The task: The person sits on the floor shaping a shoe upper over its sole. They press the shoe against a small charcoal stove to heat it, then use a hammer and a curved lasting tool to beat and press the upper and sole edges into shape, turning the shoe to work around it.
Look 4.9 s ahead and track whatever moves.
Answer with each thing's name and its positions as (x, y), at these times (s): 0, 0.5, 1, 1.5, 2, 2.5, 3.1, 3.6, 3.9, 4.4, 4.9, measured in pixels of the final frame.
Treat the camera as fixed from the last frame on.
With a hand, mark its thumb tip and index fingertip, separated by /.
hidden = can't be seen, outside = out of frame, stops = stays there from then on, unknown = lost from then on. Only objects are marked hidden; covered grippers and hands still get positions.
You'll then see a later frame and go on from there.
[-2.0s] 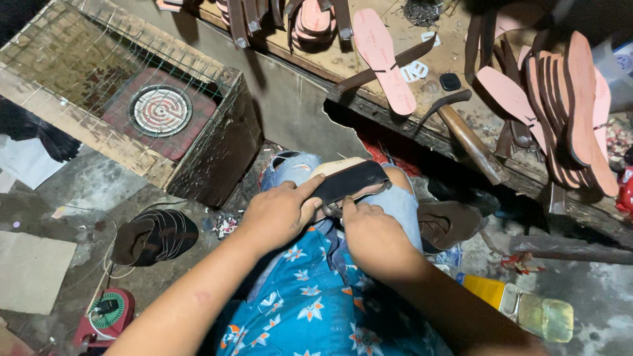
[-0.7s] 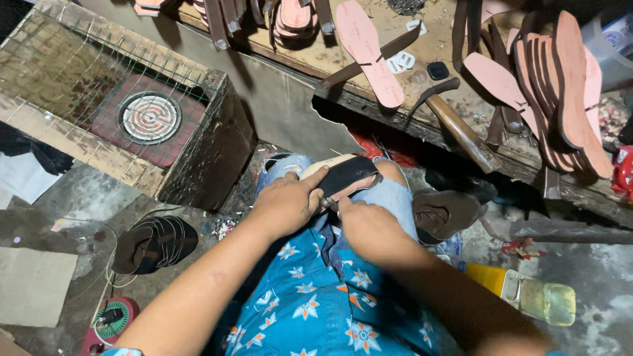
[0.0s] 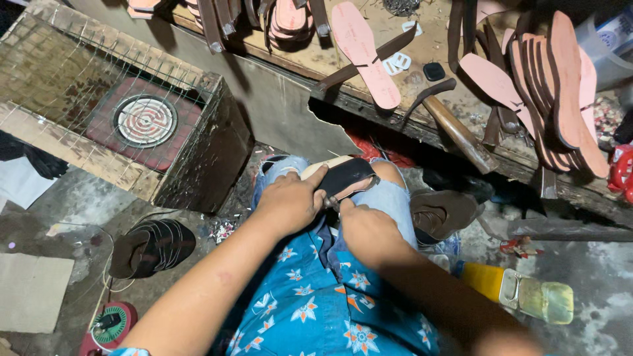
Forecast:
black shoe on a last with pink sole: (339, 178) (341, 176) (343, 176) (344, 176) (346, 177) (321, 186) (325, 200) (324, 199) (324, 195) (326, 198) (323, 190)
wooden-handled cobbler's hammer: (450, 123) (450, 123) (450, 123) (450, 123) (450, 123) (451, 121) (431, 216) (367, 211) (345, 205) (382, 226) (340, 198)
metal lasting pincers: (333, 204) (343, 199) (345, 197) (349, 201) (371, 274) (369, 269) stops
left hand: (322, 195)/(324, 166) (326, 192)/(322, 165) (330, 189)/(321, 166) (333, 186)/(315, 183) (346, 186)/(319, 183) (298, 224)/(282, 186) (292, 216)/(297, 207) (297, 214)/(301, 204) (298, 212)/(300, 203) (301, 213)/(302, 206) (302, 203)/(303, 201)
right hand: (355, 218)/(354, 210) (360, 215)/(359, 206) (368, 210)/(368, 202) (367, 214)/(369, 205) (389, 282)/(389, 251) (454, 148)/(470, 130) (402, 231)/(413, 210) (364, 230)/(372, 216) (351, 228)/(358, 213) (345, 233)/(350, 214) (350, 223)/(355, 205)

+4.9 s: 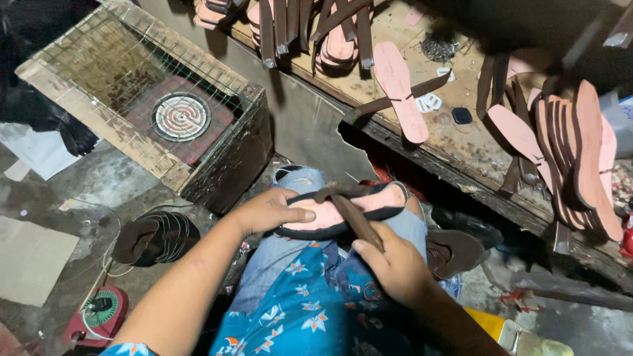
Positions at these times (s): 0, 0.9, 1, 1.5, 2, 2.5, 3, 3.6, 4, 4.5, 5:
black shoe on a last with pink sole: (338, 210) (348, 195) (346, 197) (352, 201) (339, 200) (333, 219) (325, 204) (330, 185) (346, 195) (354, 194) (332, 209)
wooden-handled cobbler's hammer: (356, 220) (409, 227) (395, 227) (354, 220) (459, 215) (408, 235) (360, 225) (477, 170) (480, 164) stops
left hand: (316, 219)/(317, 217) (309, 217)/(317, 183) (309, 218)/(317, 186) (308, 218)/(315, 189) (304, 214)/(309, 187) (289, 224)/(289, 196) (294, 214)/(294, 197) (284, 214)/(291, 208) (299, 236)/(311, 220) (317, 221)/(344, 214) (301, 186)/(347, 193)
right hand: (360, 246)/(366, 230) (408, 258)/(418, 224) (398, 257)/(408, 223) (364, 251)/(368, 214) (451, 241)/(470, 208) (403, 265)/(417, 230) (361, 254)/(374, 217) (469, 198)/(483, 170) (445, 193)/(459, 175) (361, 264)/(345, 234) (338, 277)/(324, 248)

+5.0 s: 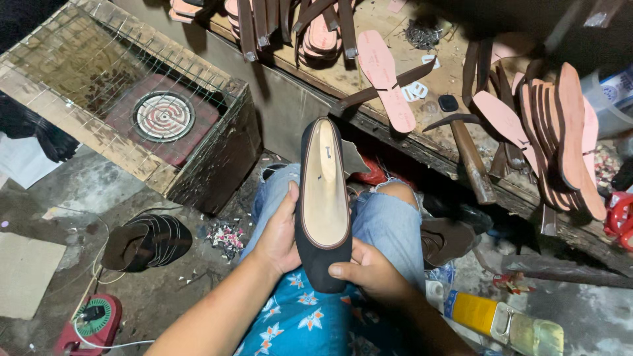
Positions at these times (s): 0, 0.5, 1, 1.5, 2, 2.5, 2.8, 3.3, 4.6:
black shoe on a last with pink sole: (323, 203) (325, 208) (291, 213) (279, 223) (295, 233) (287, 235) (296, 238) (300, 236) (302, 235)
metal lasting pincers: (372, 282) (372, 282) (372, 282) (372, 282) (396, 257) (409, 246) (414, 245) (342, 199) (315, 194)
left hand: (291, 182)/(338, 186) (297, 195)/(332, 196) (243, 153)/(279, 149) (233, 139)/(266, 154) (275, 155)/(289, 167) (269, 154)/(283, 166) (287, 157)/(294, 169) (298, 157)/(306, 171) (296, 159)/(306, 171)
right hand: (333, 270)/(317, 242) (328, 278)/(317, 247) (320, 291)/(329, 259) (386, 306)/(399, 276) (374, 268)/(371, 250) (428, 261)/(428, 243) (408, 267)/(410, 255) (341, 217)/(343, 212) (328, 217)/(329, 205)

